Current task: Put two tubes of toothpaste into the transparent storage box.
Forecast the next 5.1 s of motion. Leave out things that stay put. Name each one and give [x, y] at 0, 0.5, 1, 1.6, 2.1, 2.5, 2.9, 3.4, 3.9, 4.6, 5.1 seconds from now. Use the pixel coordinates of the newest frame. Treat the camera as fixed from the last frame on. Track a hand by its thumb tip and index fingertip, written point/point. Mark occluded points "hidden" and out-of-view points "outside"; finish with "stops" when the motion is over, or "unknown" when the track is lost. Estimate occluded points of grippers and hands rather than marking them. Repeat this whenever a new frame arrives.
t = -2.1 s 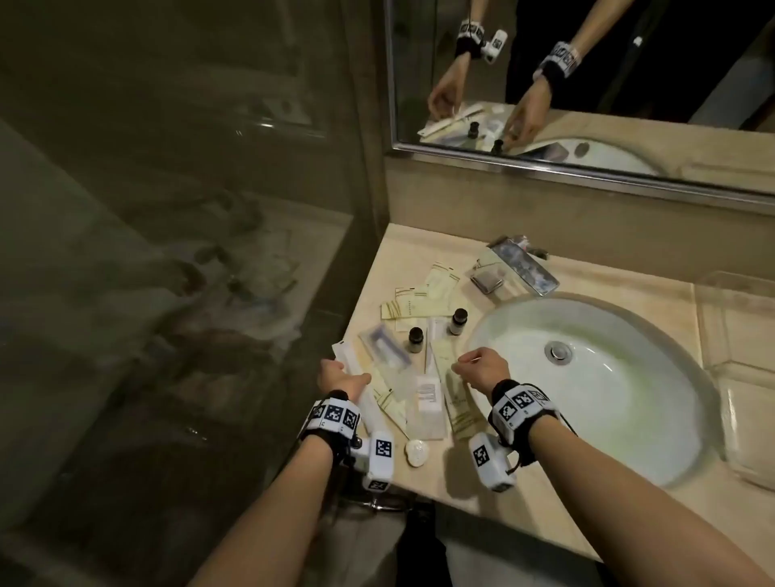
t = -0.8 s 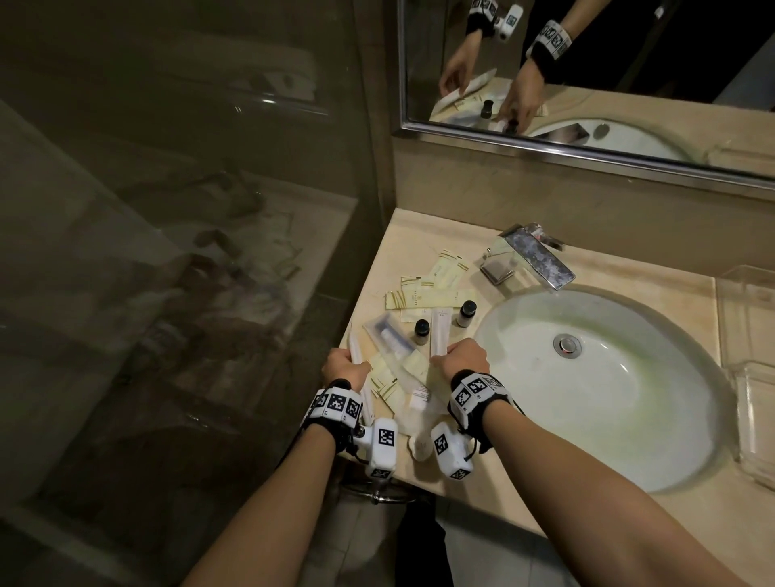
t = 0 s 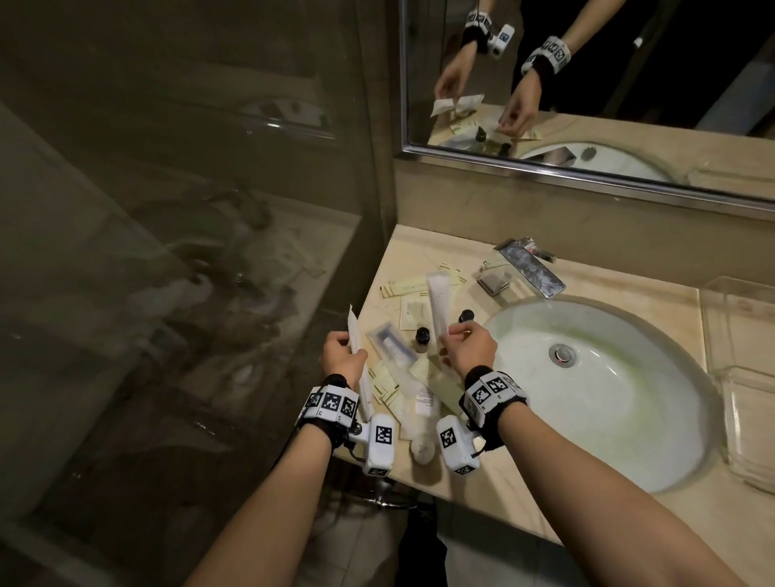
white wrapped toothpaste tube: [362, 367] [405, 310] [515, 340] [698, 433] [734, 410] [662, 370] [661, 364] [709, 371] [749, 457] stops
white wrapped toothpaste tube: [441, 317] [490, 256] [650, 358] outside outside outside outside outside outside hidden hidden
left hand: [364, 356]/[354, 340] [397, 288]/[405, 286] [552, 335]/[548, 337] outside outside [739, 366]/[718, 366] [735, 353]/[716, 355] outside/[772, 367] outside outside outside
right hand: [448, 338]/[448, 335] [490, 269]/[492, 270] [638, 348]/[621, 348] outside outside outside outside outside outside outside outside

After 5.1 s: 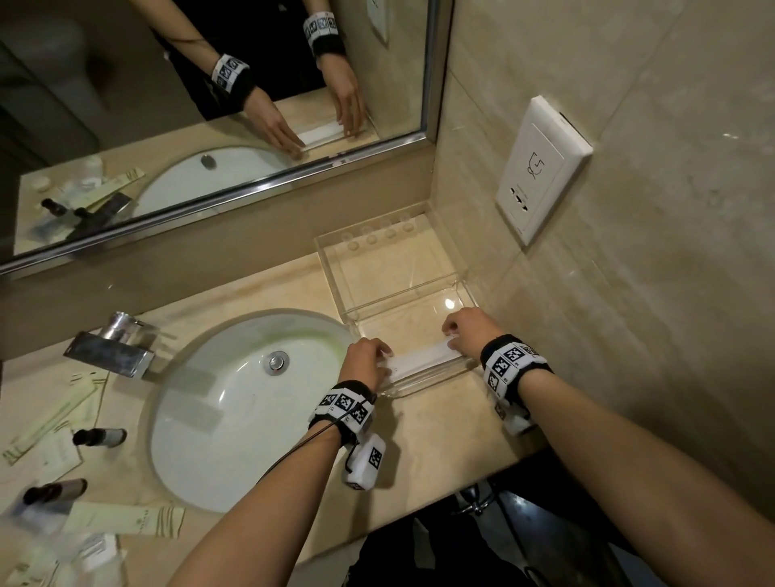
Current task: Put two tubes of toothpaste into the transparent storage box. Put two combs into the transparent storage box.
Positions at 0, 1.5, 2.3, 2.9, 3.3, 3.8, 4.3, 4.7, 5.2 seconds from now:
comb in long pale yellow packet: [125, 519] [107, 519] [56, 436] [45, 429] [35, 404] [219, 311] [389, 316] stops
comb in long pale yellow packet: [51, 419] [51, 419] [64, 406] [45, 419] outside [161, 307] [303, 316] [309, 329] [318, 334]
left hand: [384, 369]/[387, 353] [12, 570]/[5, 567] [18, 455]/[13, 425] outside outside [133, 340]/[140, 323] [311, 325]/[308, 318] [315, 332]/[314, 328] [320, 335]/[320, 332]
right hand: [453, 341]/[446, 333] [109, 539]/[115, 500] [42, 445]/[52, 435] [31, 432]/[36, 427] [15, 413]/[36, 403] [216, 311]/[217, 305] [407, 306]/[396, 306] [413, 320]/[402, 310] [405, 327]/[402, 309]

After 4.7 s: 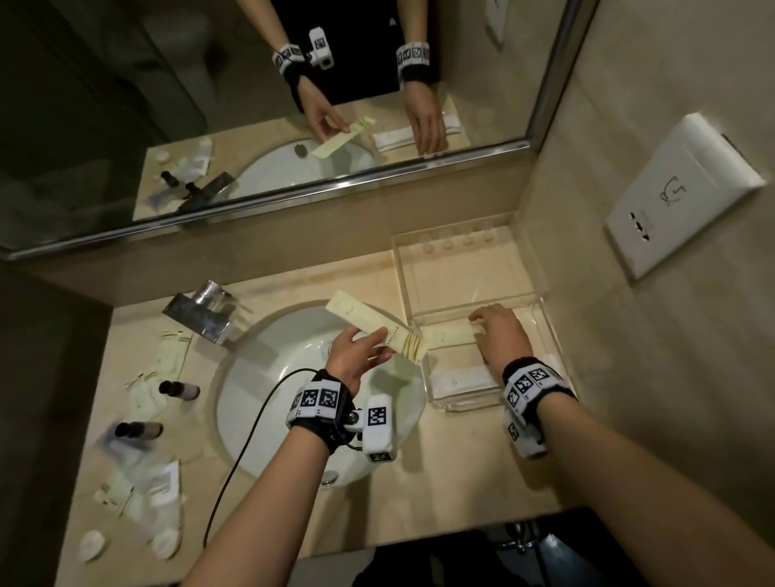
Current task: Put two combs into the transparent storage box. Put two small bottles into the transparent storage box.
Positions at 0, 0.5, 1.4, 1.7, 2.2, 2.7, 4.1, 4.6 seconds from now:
comb in long pale yellow packet: [375, 326] [382, 330] [438, 314] [473, 329] [468, 326] [461, 325] stops
left hand: [385, 332]/[383, 327] [388, 335]/[388, 332] [420, 324]/[422, 326] [419, 334]/[427, 333] [432, 346]/[440, 339] [424, 339]/[432, 336] [120, 480]/[114, 473] [132, 437]/[118, 422]
right hand: [483, 335]/[472, 323] [473, 341]/[472, 322] [466, 316]/[471, 315] [506, 321]/[524, 321] [496, 329]/[516, 325] [502, 326]/[518, 320] [163, 414]/[169, 410] [167, 410]/[171, 379]

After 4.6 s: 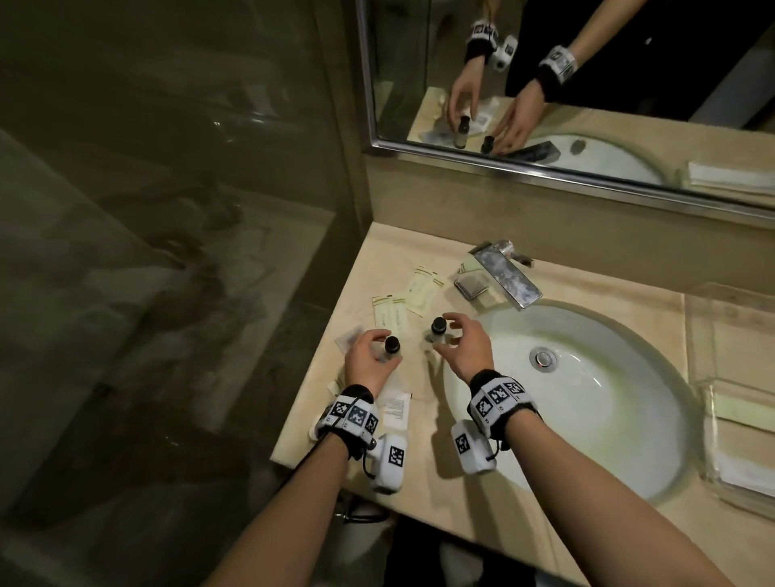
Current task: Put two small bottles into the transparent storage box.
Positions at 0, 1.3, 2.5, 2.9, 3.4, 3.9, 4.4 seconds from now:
small dark bottle with beige label: [389, 349] [745, 392] outside outside outside outside outside
small dark bottle with white label: [438, 330] outside outside outside outside outside outside
left hand: [403, 357]/[392, 336] [743, 380]/[746, 385] outside outside outside outside outside
right hand: [433, 347]/[443, 319] outside/[767, 392] outside outside outside outside outside

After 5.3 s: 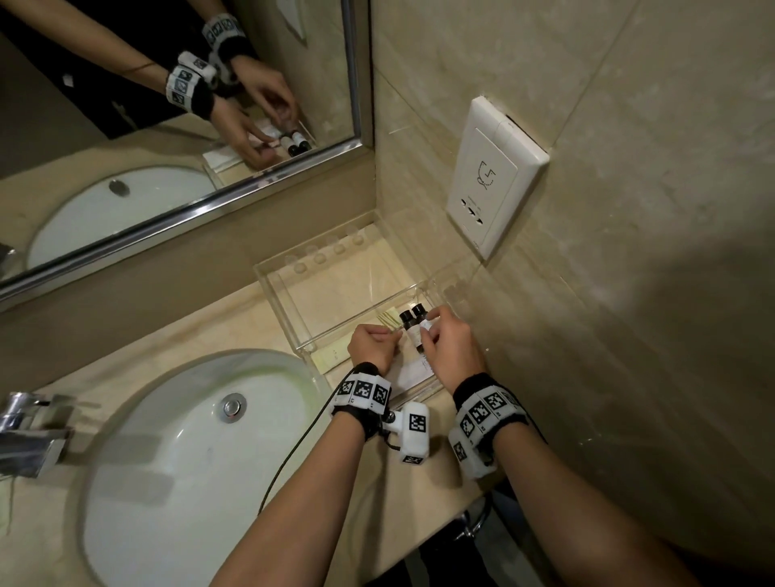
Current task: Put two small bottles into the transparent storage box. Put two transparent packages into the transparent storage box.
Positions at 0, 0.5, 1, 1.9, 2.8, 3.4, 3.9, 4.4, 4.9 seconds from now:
transparent package with dark razor: outside outside outside outside outside outside outside [291, 372] [357, 369]
transparent package with white printed card: outside outside outside outside outside outside [71, 424] [344, 338] [394, 340]
left hand: [399, 330]/[386, 330] [222, 418]/[219, 420] outside outside outside outside outside [263, 388]/[267, 387] [311, 396]/[317, 384]
right hand: [422, 329]/[427, 320] [266, 364]/[267, 358] outside/[29, 581] outside outside outside [42, 471]/[44, 459] [334, 349]/[335, 351] [395, 345]/[398, 347]

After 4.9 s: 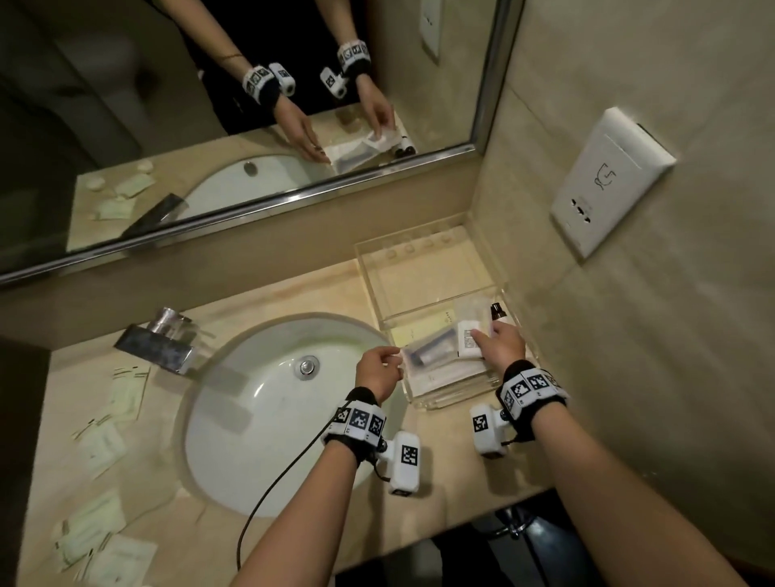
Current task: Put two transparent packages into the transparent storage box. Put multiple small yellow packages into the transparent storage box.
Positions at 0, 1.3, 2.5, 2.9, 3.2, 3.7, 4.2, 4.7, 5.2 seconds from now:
transparent package with white printed card: [470, 332] [456, 337] stops
small pale yellow sachet: [121, 563] [121, 563] [121, 563] [121, 563] [121, 563] [121, 563] [110, 547] [136, 467] [168, 407]
small pale yellow sachet: [91, 526] [91, 526] [91, 526] [91, 526] [91, 526] [91, 526] [88, 523] [113, 507] [150, 431]
left hand: [392, 361]/[397, 353] [436, 344]/[428, 337] [439, 355]/[434, 335] [413, 345]/[414, 336] [299, 372]/[300, 366] [53, 573]/[49, 565] [52, 576]/[38, 557] [88, 531]/[70, 520] [99, 451]/[104, 437]
right hand: [474, 332]/[476, 335] [475, 330]/[484, 318] [485, 348]/[487, 335] [471, 324]/[473, 318] [341, 334]/[339, 330] [106, 514]/[107, 506] [99, 575]/[121, 534] [115, 482]/[136, 464] [165, 420]/[174, 407]

